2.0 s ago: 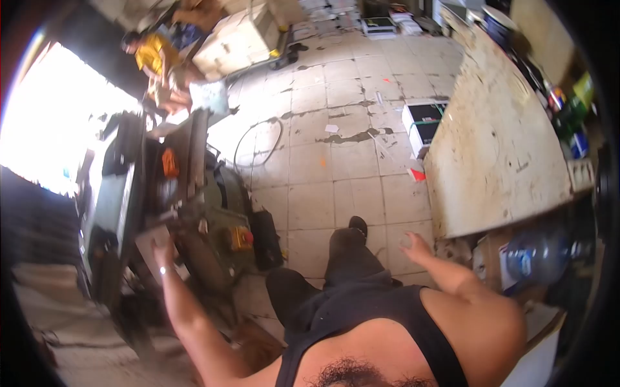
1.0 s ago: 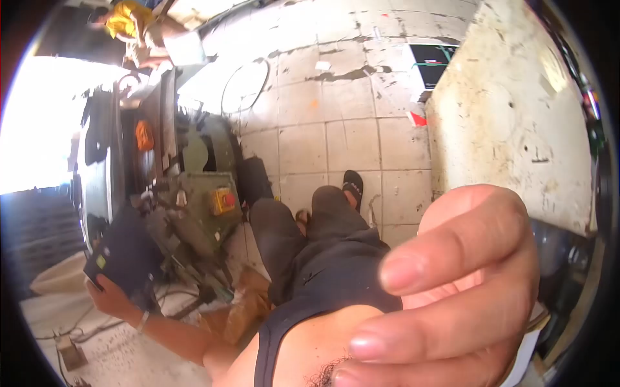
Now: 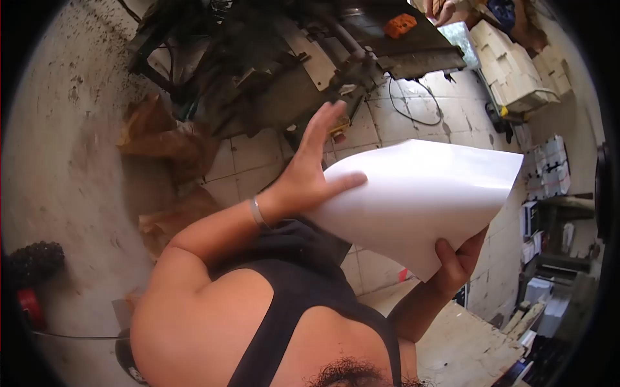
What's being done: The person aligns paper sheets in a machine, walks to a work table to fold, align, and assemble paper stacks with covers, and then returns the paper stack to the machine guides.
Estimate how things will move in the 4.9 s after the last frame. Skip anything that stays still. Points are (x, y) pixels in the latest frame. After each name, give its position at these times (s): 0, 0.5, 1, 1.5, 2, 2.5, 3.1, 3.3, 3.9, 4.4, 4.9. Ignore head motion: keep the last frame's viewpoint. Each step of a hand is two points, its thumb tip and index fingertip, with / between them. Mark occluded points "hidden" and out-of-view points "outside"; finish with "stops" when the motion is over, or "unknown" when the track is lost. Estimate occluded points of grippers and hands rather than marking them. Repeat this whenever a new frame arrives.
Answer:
single cover sheet, white with a black printed side: (421, 198) (238, 88) (255, 35) (273, 33) (277, 34) (269, 37) (275, 35) (269, 32) (274, 33) (265, 42) (273, 37)
left hand: (358, 181)/(338, 105) (203, 93)/(195, 70) (231, 38)/(216, 23) (262, 36)/(250, 16) (264, 49)/(250, 22) stops
right hand: (441, 240)/(473, 198) (309, 98)/(324, 51) (302, 34)/(304, 26) (304, 36)/(309, 20) (291, 56)/(306, 36) (264, 63)/(273, 40) (292, 41)/(294, 25) (278, 48)/(267, 39) (292, 23)/(319, 10) (277, 38)/(270, 29) (291, 38)/(306, 21)

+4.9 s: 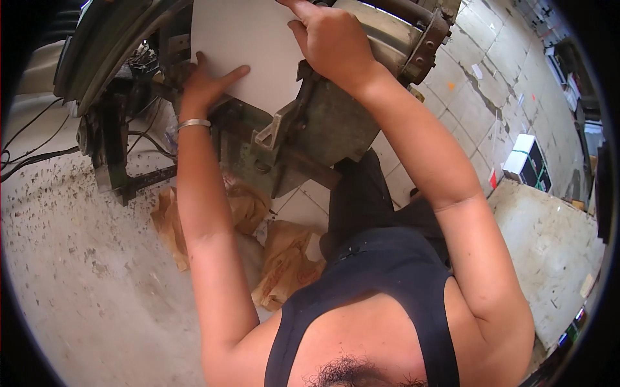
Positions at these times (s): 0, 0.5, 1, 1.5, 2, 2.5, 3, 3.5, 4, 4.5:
single cover sheet, white with a black printed side: (250, 48) (260, 47) (262, 44) (264, 40) (266, 11) hidden hidden (528, 144) (554, 108) (556, 127)
left hand: (248, 72)/(198, 55) (247, 72)/(196, 55) (216, 62)/(197, 55) (313, 25)/(259, 5) outside unknown
right hand: (288, 37)/(288, 0) (325, 27)/outside (217, 129)/(216, 90) (455, 218)/(470, 181) (470, 236)/(476, 230) (477, 225)/(480, 221) (516, 205)/(516, 192) (527, 155)/(520, 150) (553, 131)/(551, 126) (568, 145)/(566, 140)

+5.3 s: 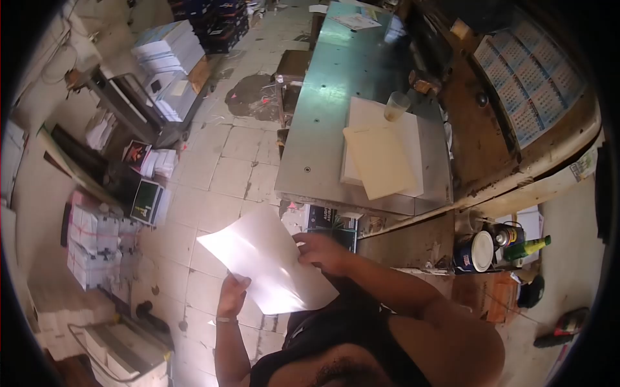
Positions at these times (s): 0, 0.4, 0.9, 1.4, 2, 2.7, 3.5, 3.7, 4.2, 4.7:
single cover sheet, white with a black printed side: (266, 261) (239, 152) (237, 181) (195, 183) (286, 43) (263, 67) (368, 97) (402, 125) (427, 187) (417, 180)
clear plastic cup: (395, 106) (398, 97) (384, 83) stops
cream book block: (381, 160) (381, 160) (381, 160) (381, 160) (381, 160) (366, 133) (329, 297) (271, 313) outside hidden
left hand: (248, 276)/(244, 259) (213, 155)/(215, 150) (215, 178)/(216, 178) (175, 189)/(177, 186) (269, 51)/(271, 52) (241, 74)/(243, 71) (346, 86)/(349, 91) (378, 100)/(381, 106) (411, 154)/(418, 160) (400, 159)/(408, 161)
right hand: (300, 259)/(284, 241) (388, 112)/(411, 91) (378, 88)/(393, 73) (377, 81)/(396, 69) (400, 210)/(418, 219) (372, 158)/(380, 159) (303, 304)/(315, 318) (257, 307)/(257, 317) (143, 381)/(139, 380) outside

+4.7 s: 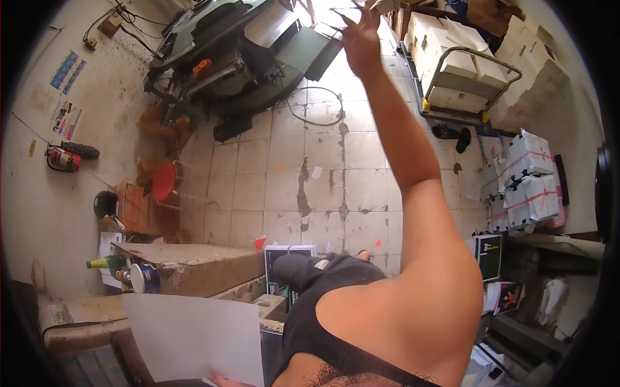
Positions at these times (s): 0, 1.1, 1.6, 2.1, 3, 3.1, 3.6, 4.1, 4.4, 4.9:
single cover sheet, white with a black printed side: (197, 339) (247, 354) (243, 377) (233, 371) (231, 371) (231, 371) (231, 371) (231, 371) hidden hidden
left hand: (203, 360)/(200, 356) (270, 375)/(269, 371) (258, 386)/(256, 383) (279, 378)/(276, 377) (282, 375)/(278, 375) (282, 376)/(277, 376) (265, 356)/(247, 367) (264, 358)/(247, 367) (271, 369)/(258, 381) (284, 368)/(276, 380)
right hand: (343, 21)/(350, 5) (218, 324)/(219, 315) (260, 355)/(246, 370) (236, 344)/(236, 359) (257, 350)/(245, 361) (257, 352)/(243, 360) (238, 373)/(215, 373) (235, 352)/(215, 353) (255, 351)/(238, 361) (254, 352)/(240, 354)

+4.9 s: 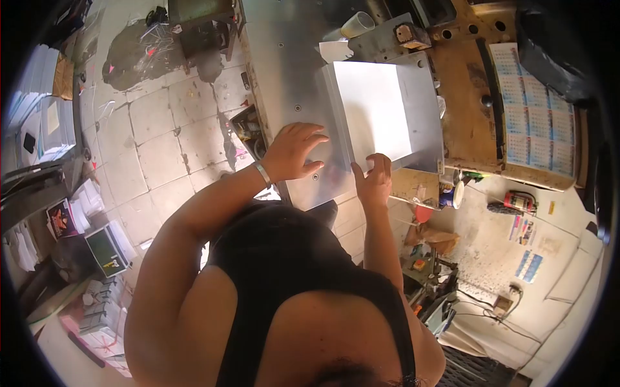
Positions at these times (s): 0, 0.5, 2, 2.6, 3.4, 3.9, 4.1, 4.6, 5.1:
thick stack of white sheets: (368, 111) (368, 111) (373, 113) (371, 122) (344, 107) (329, 102) (328, 102) (325, 101) (322, 92)
left hand: (320, 163)/(326, 139) (319, 163)/(324, 141) (335, 141)/(331, 107) (331, 59)/(314, 61) (276, 155)/(273, 145) (278, 118)/(263, 106) (278, 122)/(267, 114) (268, 118)/(251, 108) (270, 107)/(253, 97)
right hand: (354, 167)/(369, 159) (351, 164)/(366, 155) (362, 160)/(371, 150) (378, 164)/(396, 167) (391, 117)/(391, 106) (366, 103)/(368, 91) (366, 104)/(367, 95) (362, 105)/(365, 90) (360, 95)/(366, 81)

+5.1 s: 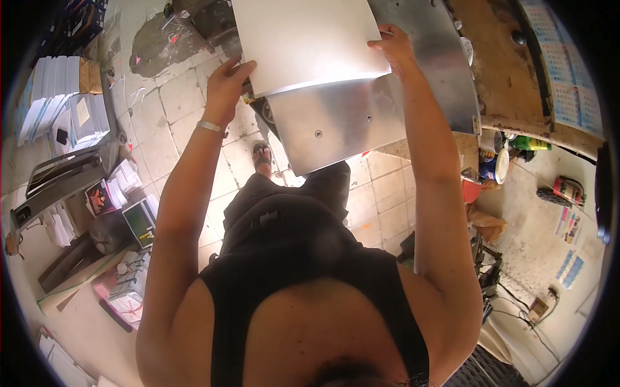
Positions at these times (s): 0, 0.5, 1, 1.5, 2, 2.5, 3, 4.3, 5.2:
bundle of black printed covers: (310, 41) (312, 36) (312, 33) (309, 32) (315, 30) (320, 24) (316, 186) (347, 143) (335, 141)
left hand: (254, 63)/(244, 58) (254, 63)/(241, 58) (256, 64)/(237, 50) (258, 63)/(240, 48) (259, 64)/(242, 48) (226, 72)/(242, 79) (242, 89)/(283, 104) (277, 133)/(255, 91) (292, 142)/(284, 130)
right hand: (369, 43)/(375, 28) (371, 31)/(379, 24) (366, 23)/(378, 13) (358, 18)/(374, 9) (361, 10)/(373, 9) (418, 31)/(416, 23) (430, 237)/(432, 206) (403, 146)/(412, 111) (381, 131)/(391, 110)

